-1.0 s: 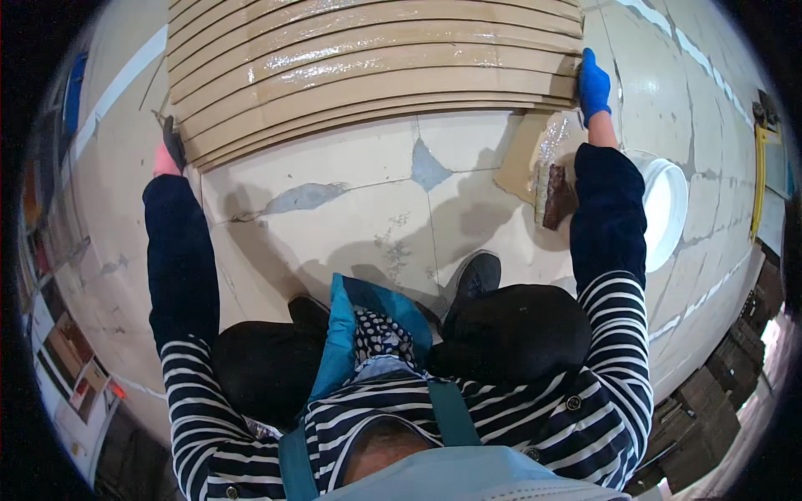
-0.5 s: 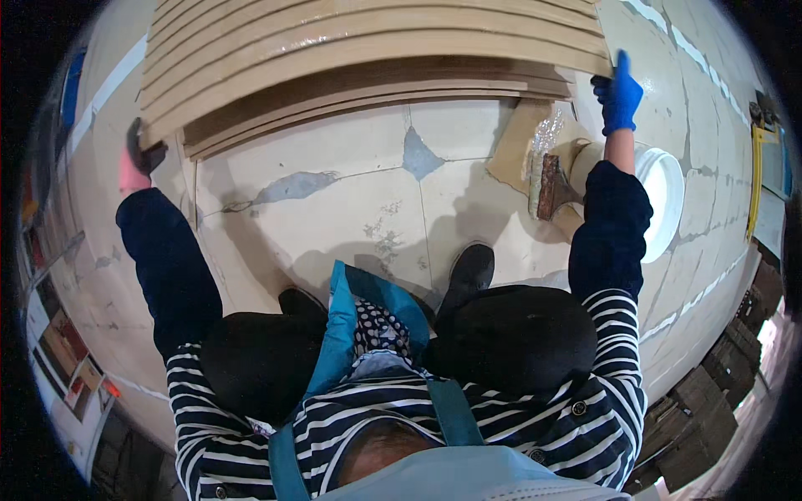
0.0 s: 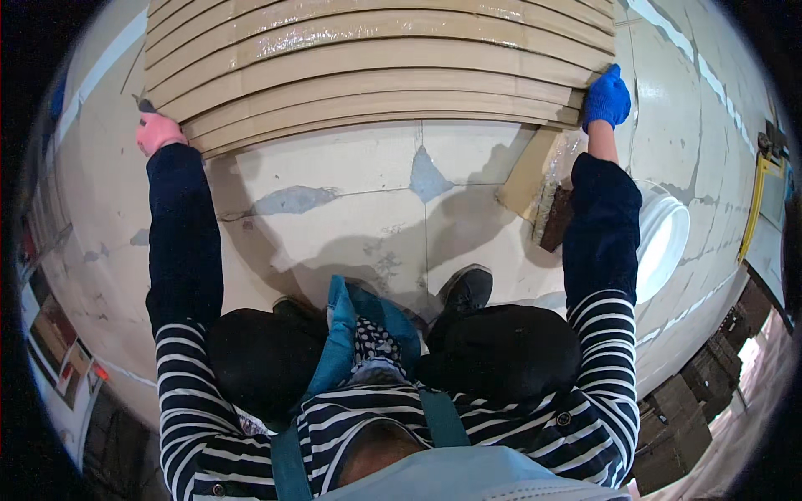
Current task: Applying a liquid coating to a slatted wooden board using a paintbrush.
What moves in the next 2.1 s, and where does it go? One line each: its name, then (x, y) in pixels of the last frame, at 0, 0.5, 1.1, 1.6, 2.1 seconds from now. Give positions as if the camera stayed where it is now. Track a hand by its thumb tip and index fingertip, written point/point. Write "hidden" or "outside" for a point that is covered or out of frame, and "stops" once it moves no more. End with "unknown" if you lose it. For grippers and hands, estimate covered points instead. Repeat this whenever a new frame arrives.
left hand: (142, 114)/(149, 119) (148, 105)/(158, 112) (151, 96)/(158, 110) (167, 108)/(169, 116) (158, 118)/(156, 116)
right hand: (615, 73)/(608, 83) (616, 66)/(608, 82) (614, 62)/(609, 80) (594, 79)/(596, 92) (614, 86)/(604, 91)

